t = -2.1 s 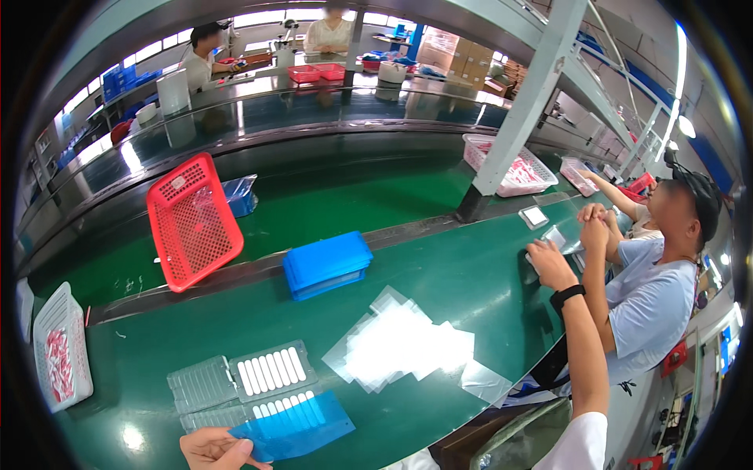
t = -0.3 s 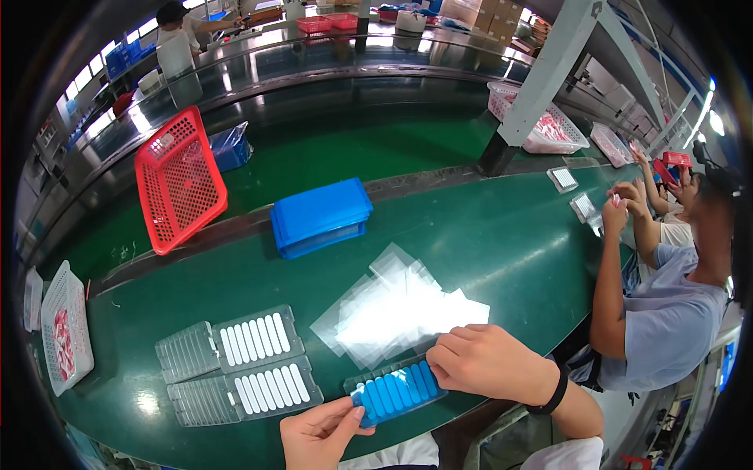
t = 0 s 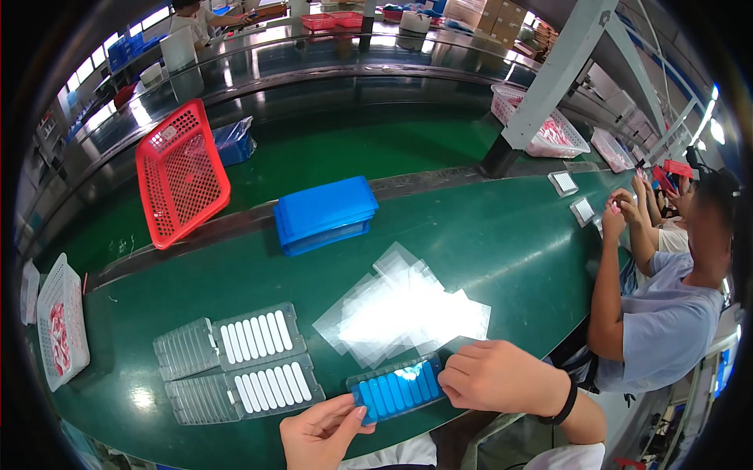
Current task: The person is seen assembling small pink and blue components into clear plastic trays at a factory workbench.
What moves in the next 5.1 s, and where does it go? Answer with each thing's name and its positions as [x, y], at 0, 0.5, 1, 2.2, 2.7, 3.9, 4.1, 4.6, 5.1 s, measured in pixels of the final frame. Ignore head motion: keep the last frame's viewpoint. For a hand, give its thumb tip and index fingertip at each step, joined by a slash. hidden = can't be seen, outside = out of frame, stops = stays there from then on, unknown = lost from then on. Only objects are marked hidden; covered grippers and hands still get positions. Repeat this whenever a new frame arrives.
blue film sheet: [399, 391] [372, 400] [398, 388] [214, 281] stops
blue film sheet: hidden hidden hidden hidden hidden [264, 401] [272, 403] [242, 370] [182, 396]
clear plastic slotted tray: [397, 388] [365, 396] [365, 396] [393, 387] hidden [563, 216] stops
left hand: [362, 414]/[358, 397] [359, 422]/[353, 412] [363, 411]/[357, 409] [238, 396]/[234, 377] [240, 406]/[237, 385] [249, 368]/[240, 333] [250, 375]/[246, 349] [190, 371]/[190, 356] [152, 422]/[149, 415]
right hand: [459, 387]/[465, 382] [405, 402]/[409, 396] [436, 371]/[452, 369] [425, 392]/[394, 351] [532, 239]/[522, 209] [279, 393]/[252, 344] [288, 390]/[278, 374] [500, 254]/[506, 244] [569, 193]/[561, 175]

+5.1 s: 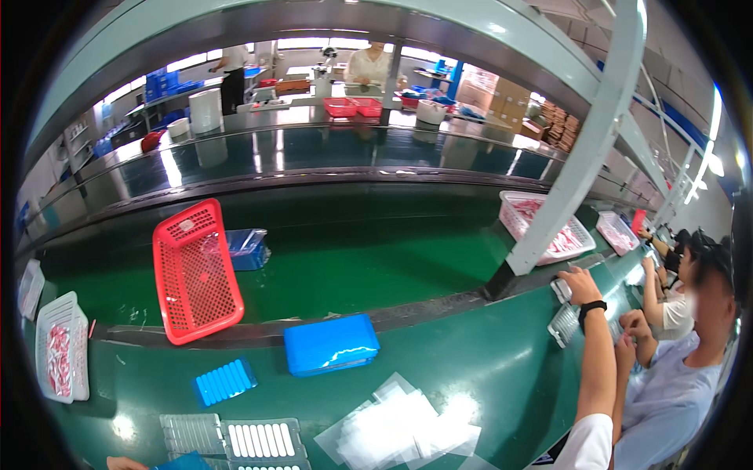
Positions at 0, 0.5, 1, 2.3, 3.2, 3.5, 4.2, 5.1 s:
blue film sheet: [184, 464] outside outside outside outside outside outside [225, 378]
clear plastic slotted tray: [562, 289] [541, 332] outside outside stops
left hand: outside/[149, 469] outside outside outside outside outside outside [234, 399]/[221, 358]
right hand: [573, 293]/[565, 277] [552, 343]/[540, 312] outside outside outside outside outside outside/[357, 457]

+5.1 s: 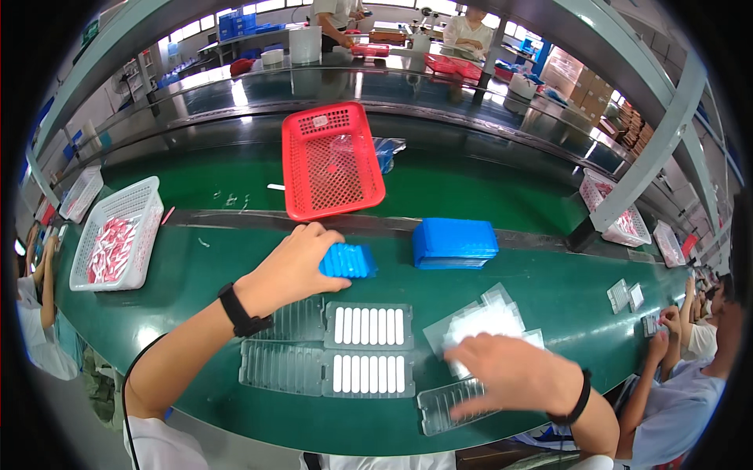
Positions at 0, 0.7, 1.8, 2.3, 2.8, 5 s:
blue film sheet: hidden hidden [427, 272] [392, 365] [402, 386] hidden
clear plastic slotted tray: [456, 407] [562, 329] [579, 314] stops
clear plastic slotted tray: [635, 297] [635, 297] [635, 297] [635, 297] [635, 297] [640, 281]
left hand: [343, 285]/[340, 243] [326, 284]/[339, 241] [400, 314]/[395, 281] [405, 340]/[414, 309] [391, 355]/[391, 339] unknown
right hand: [457, 404]/[459, 354] [574, 353]/[575, 313] [459, 284]/[458, 261] [436, 364]/[429, 308] [437, 365]/[441, 359] [637, 298]/[638, 270]

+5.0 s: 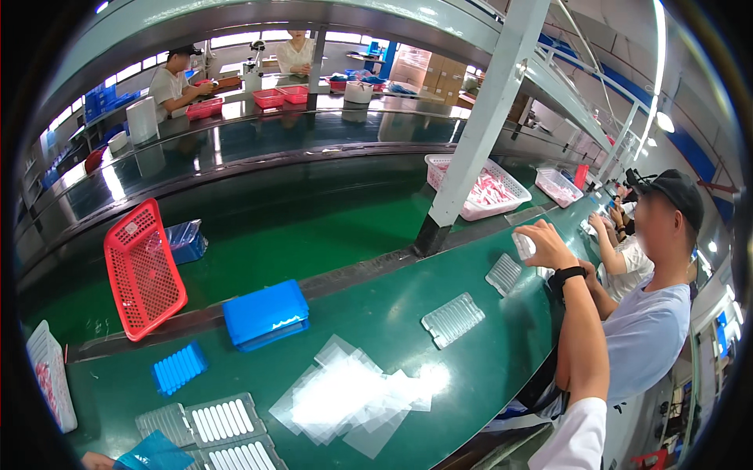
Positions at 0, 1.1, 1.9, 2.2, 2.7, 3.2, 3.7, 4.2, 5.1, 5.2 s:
blue film sheet: hidden [371, 468] [355, 463] [356, 462] [357, 463] [353, 461] [351, 465] [296, 462] [179, 370] [179, 370]
clear plastic slotted tray: [524, 244] [352, 461] [352, 461] [352, 461] [352, 461] [352, 461] [352, 461] [352, 461] outside outside
right hand: [528, 262]/[516, 235] [417, 420]/[412, 407] [401, 443]/[402, 436] [405, 443]/[403, 436] [402, 441]/[401, 435] [408, 452]/[412, 449] [378, 457]/[395, 448] [320, 450]/[338, 442] outside/[334, 457] outside/[332, 459]

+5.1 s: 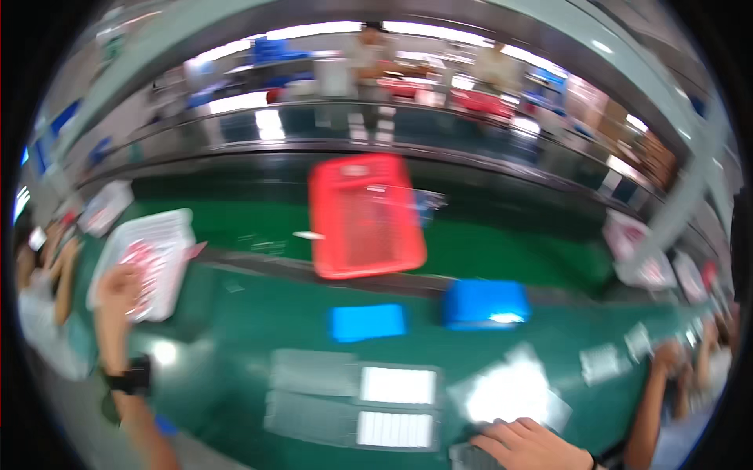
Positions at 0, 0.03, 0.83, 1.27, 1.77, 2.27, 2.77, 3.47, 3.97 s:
clear plastic slotted tray: [601, 363] [601, 363] [601, 363] [601, 363] [587, 367] [606, 361] [500, 433] [485, 442] hidden
clear plastic slotted tray: [475, 457] [473, 459] [600, 319] [600, 321] [609, 319] [609, 319] [609, 319] hidden hidden
left hand: [150, 293]/[147, 285] [119, 278]/[117, 269] [172, 244]/[175, 236] [145, 283]/[149, 276] [145, 280]/[153, 263] [155, 267]/[155, 248] [138, 262]/[139, 259] [139, 262]/[140, 264] [145, 255]/[140, 255]
right hand: outside/[477, 439] outside/[475, 440] [604, 337]/[601, 305] [604, 340]/[598, 313] [593, 380]/[587, 352] [597, 383]/[596, 357] [521, 433]/[511, 414] [491, 424]/[477, 409] [482, 424]/[467, 410]

